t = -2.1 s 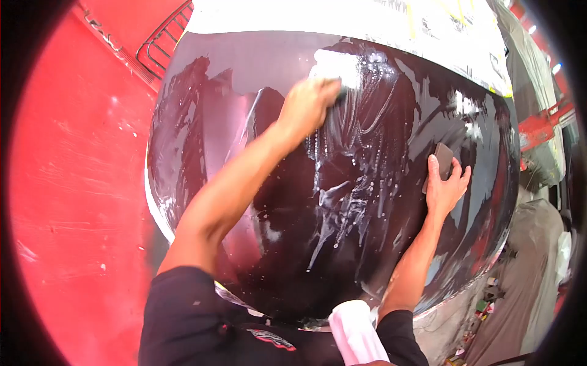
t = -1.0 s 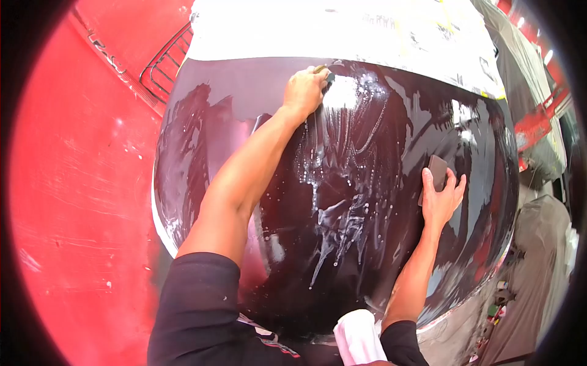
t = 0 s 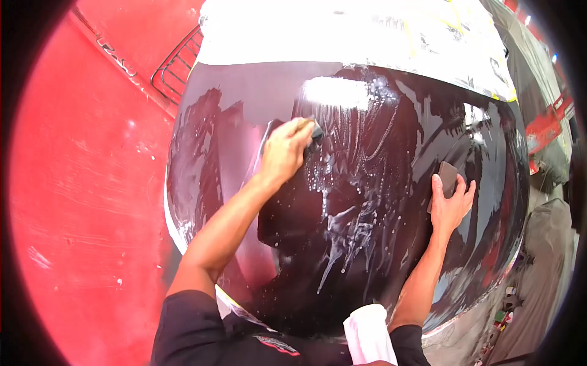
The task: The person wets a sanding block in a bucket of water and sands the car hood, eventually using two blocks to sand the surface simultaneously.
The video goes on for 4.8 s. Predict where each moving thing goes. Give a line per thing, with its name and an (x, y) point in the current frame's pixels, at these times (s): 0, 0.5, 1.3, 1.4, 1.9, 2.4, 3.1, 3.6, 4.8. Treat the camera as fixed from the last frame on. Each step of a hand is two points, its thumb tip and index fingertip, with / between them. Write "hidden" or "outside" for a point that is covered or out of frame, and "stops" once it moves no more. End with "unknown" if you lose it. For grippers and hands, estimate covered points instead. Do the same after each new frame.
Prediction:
small sandpaper-wrapped sanding block: (314, 129) (317, 82) (315, 86) (316, 82) (311, 205) (231, 178) stops
flat gray-brown rectangular block: (446, 181) (446, 181) (446, 180) (446, 181) (423, 201) (370, 150) (364, 162) (339, 344) (345, 78)
left hand: (305, 131)/(314, 117) (311, 84)/(315, 73) (309, 87)/(313, 77) (311, 85)/(317, 74) (309, 216)/(313, 205) (228, 189)/(229, 177) stops

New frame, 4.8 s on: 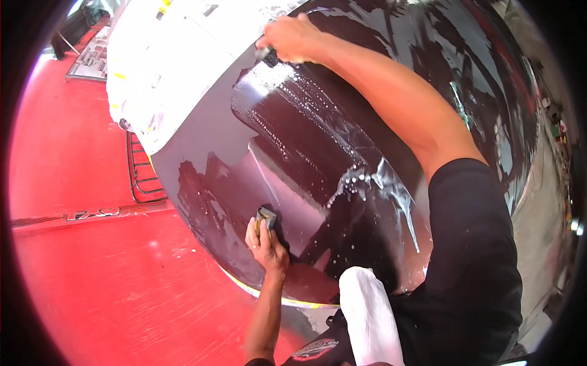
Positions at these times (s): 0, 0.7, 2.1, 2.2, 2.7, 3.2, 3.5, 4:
small sandpaper-wrapped sanding block: (266, 218) (268, 217) (259, 223) (260, 222) (287, 193) (349, 82) (365, 107) (355, 70)
flat gray-brown rectangular block: (268, 52) (461, 285) (490, 229) (489, 229) (487, 227) stops
left hand: (270, 230)/(263, 218) (271, 227)/(263, 214) (263, 233)/(255, 220) (264, 233)/(256, 219) (292, 204)/(282, 193) (353, 91)/(343, 75) (365, 116)/(363, 97) (359, 82)/(353, 63)
right hand: (281, 46)/(263, 46) (455, 294)/(454, 285) (486, 225)/(491, 214) (486, 225)/(491, 213) (491, 230)/(496, 218) (491, 227)/(495, 215) (493, 226)/(497, 214) (487, 231)/(491, 217)

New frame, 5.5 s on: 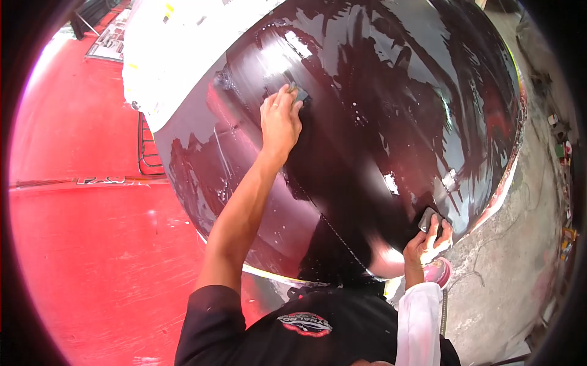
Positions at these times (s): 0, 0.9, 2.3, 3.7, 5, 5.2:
small sandpaper-wrapped sanding block: (297, 93) (289, 72) (291, 67) (288, 67) (276, 55) (313, 85)
left hand: (298, 99)/(294, 86) (292, 74)/(285, 66) (296, 69)/(289, 61) (292, 70)/(284, 62) (279, 55)/(272, 48) (316, 92)/(312, 82)

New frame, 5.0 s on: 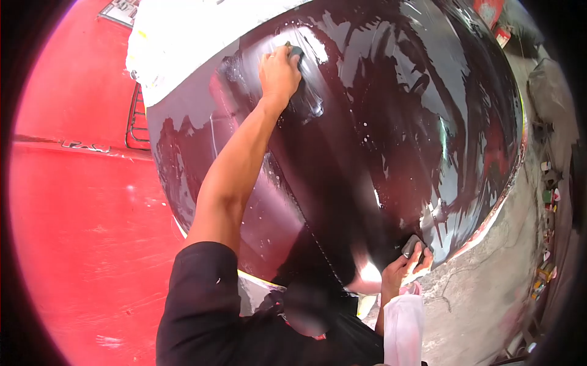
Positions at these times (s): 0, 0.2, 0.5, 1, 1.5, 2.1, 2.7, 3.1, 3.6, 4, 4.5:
small sandpaper-wrapped sanding block: (293, 53) (326, 93) (301, 135) (241, 249) (245, 218) (260, 232) (236, 228) (261, 90) (277, 80) (276, 55) (294, 81)
flat gray-brown rectangular block: (415, 248) (415, 247) (425, 246) (262, 41) (363, 221) (364, 217) (377, 221) (408, 234) stops
left hand: (297, 53)/(291, 45) (327, 100)/(326, 89) (301, 148)/(296, 134) (247, 253)/(238, 246) (253, 226)/(244, 217) (260, 237)/(250, 219) (240, 233)/(221, 213) (261, 96)/(253, 77) (276, 91)/(276, 71) (278, 65)/(278, 50) (292, 89)/(296, 72)
right hand: (410, 256)/(419, 240) (409, 257)/(419, 241) (418, 252)/(427, 238) (270, 38)/(257, 36) (358, 236)/(350, 215) (360, 234)/(352, 214) (370, 231)/(367, 212) (401, 239)/(406, 225) stops

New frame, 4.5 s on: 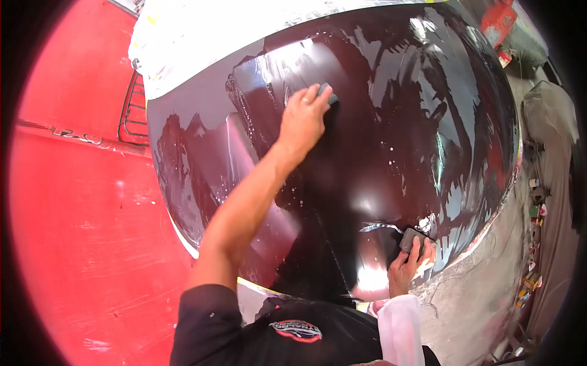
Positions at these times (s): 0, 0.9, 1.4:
small sandpaper-wrapped sanding block: (326, 94) (314, 76) (307, 64)
left hand: (322, 101)/(330, 85) (310, 83)/(313, 66) (304, 72)/(308, 58)

